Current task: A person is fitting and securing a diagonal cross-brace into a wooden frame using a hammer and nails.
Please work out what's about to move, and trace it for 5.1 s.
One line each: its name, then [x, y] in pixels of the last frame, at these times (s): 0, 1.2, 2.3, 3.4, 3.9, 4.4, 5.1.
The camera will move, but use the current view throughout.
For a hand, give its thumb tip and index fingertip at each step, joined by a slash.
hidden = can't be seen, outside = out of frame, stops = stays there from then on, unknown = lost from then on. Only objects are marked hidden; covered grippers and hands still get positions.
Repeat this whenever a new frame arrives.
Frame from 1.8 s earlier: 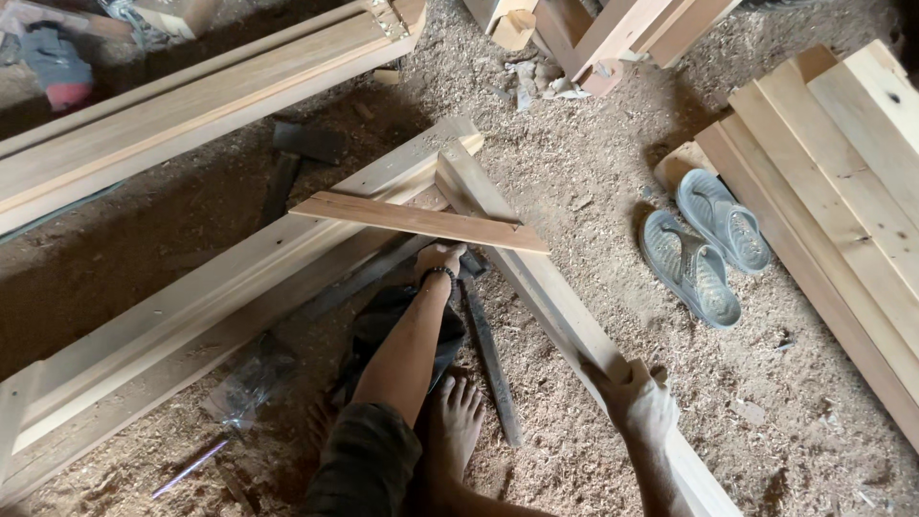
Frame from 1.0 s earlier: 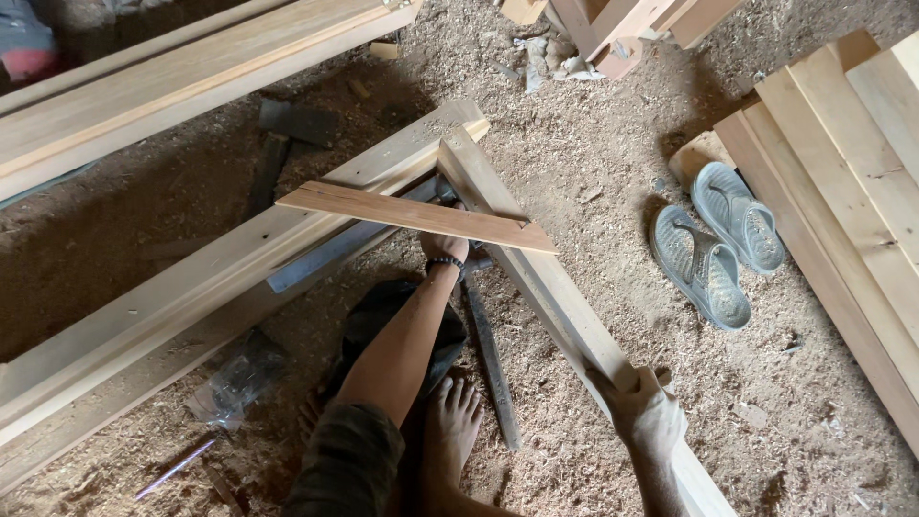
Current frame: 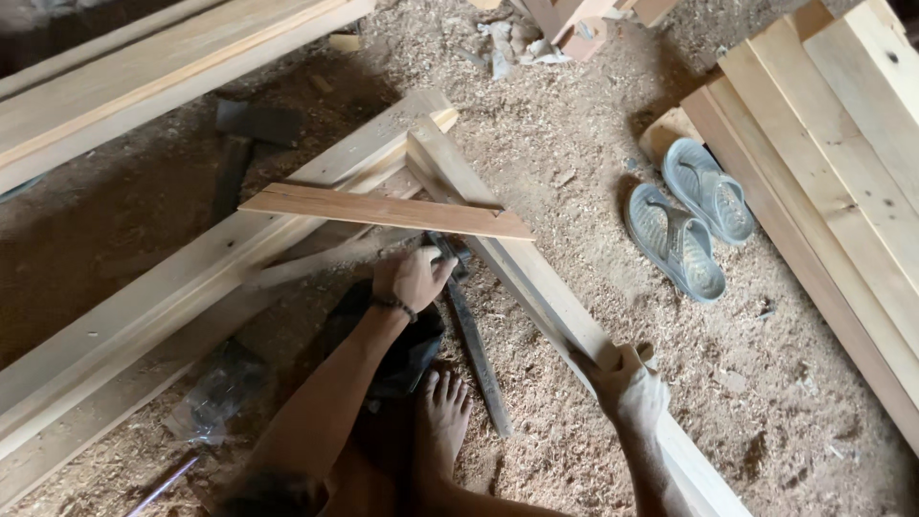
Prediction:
metal try square: [349, 254] [338, 271] stops
ball-peen hammer: [471, 333] [471, 333] [471, 333] [597, 268] [775, 282] [537, 277] [672, 301]
left hand: [453, 259]/[438, 253] [499, 247]/[508, 210] [501, 243]/[508, 203] [470, 210]/[451, 207] [470, 212]/[454, 210] [464, 199]/[450, 197] [458, 214]/[448, 209]
right hand: [574, 357]/[608, 365] [567, 355]/[609, 363] [540, 289]/[547, 269] [510, 280]/[547, 262] [680, 356]/[709, 326] [548, 339]/[546, 300] [563, 364]/[583, 311]

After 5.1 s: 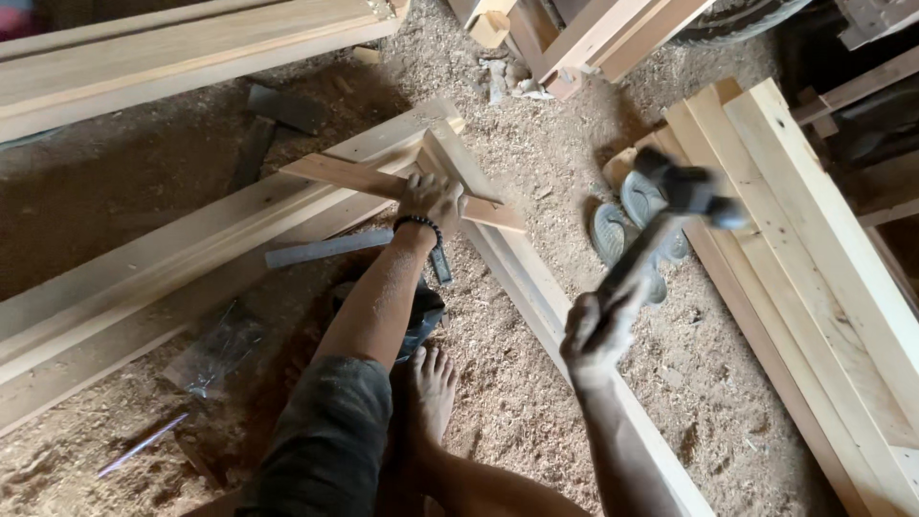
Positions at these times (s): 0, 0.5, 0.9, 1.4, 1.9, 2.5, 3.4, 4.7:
ball-peen hammer: [643, 247] [553, 234] [513, 258] [382, 283] [324, 299] [313, 309] [385, 259] [562, 249]
small nail: hidden hidden hidden hidden hidden hidden [383, 341] [516, 211]
left hand: [463, 200]/[453, 196] [465, 197]/[453, 193] [424, 237]/[415, 241] [378, 360]/[374, 322] [166, 395]/[159, 388] [208, 384]/[193, 373] [376, 338]/[383, 332] [512, 209]/[513, 205]
right hand: [557, 306]/[575, 263] [542, 285]/[550, 250] [508, 299]/[517, 275] [403, 330]/[410, 312] [354, 343]/[365, 324] [341, 356]/[351, 332] [390, 322]/[407, 309] [538, 296]/[546, 296]

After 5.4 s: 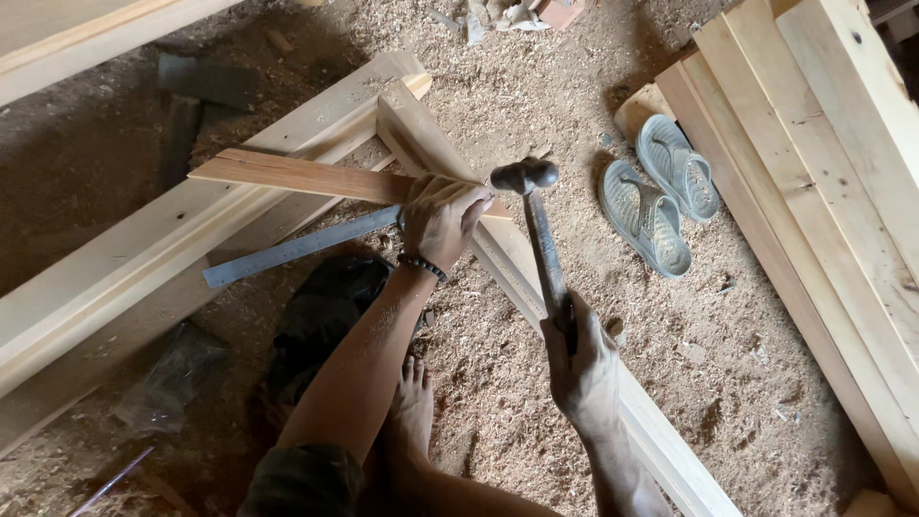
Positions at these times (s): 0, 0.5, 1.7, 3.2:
left hand: [487, 195]/[487, 188] [487, 202]/[490, 195] [436, 168]/[438, 166] [436, 189]/[444, 173]
right hand: [551, 326]/[562, 304] [554, 333]/[573, 297] [550, 329]/[563, 288] [544, 315]/[548, 276]

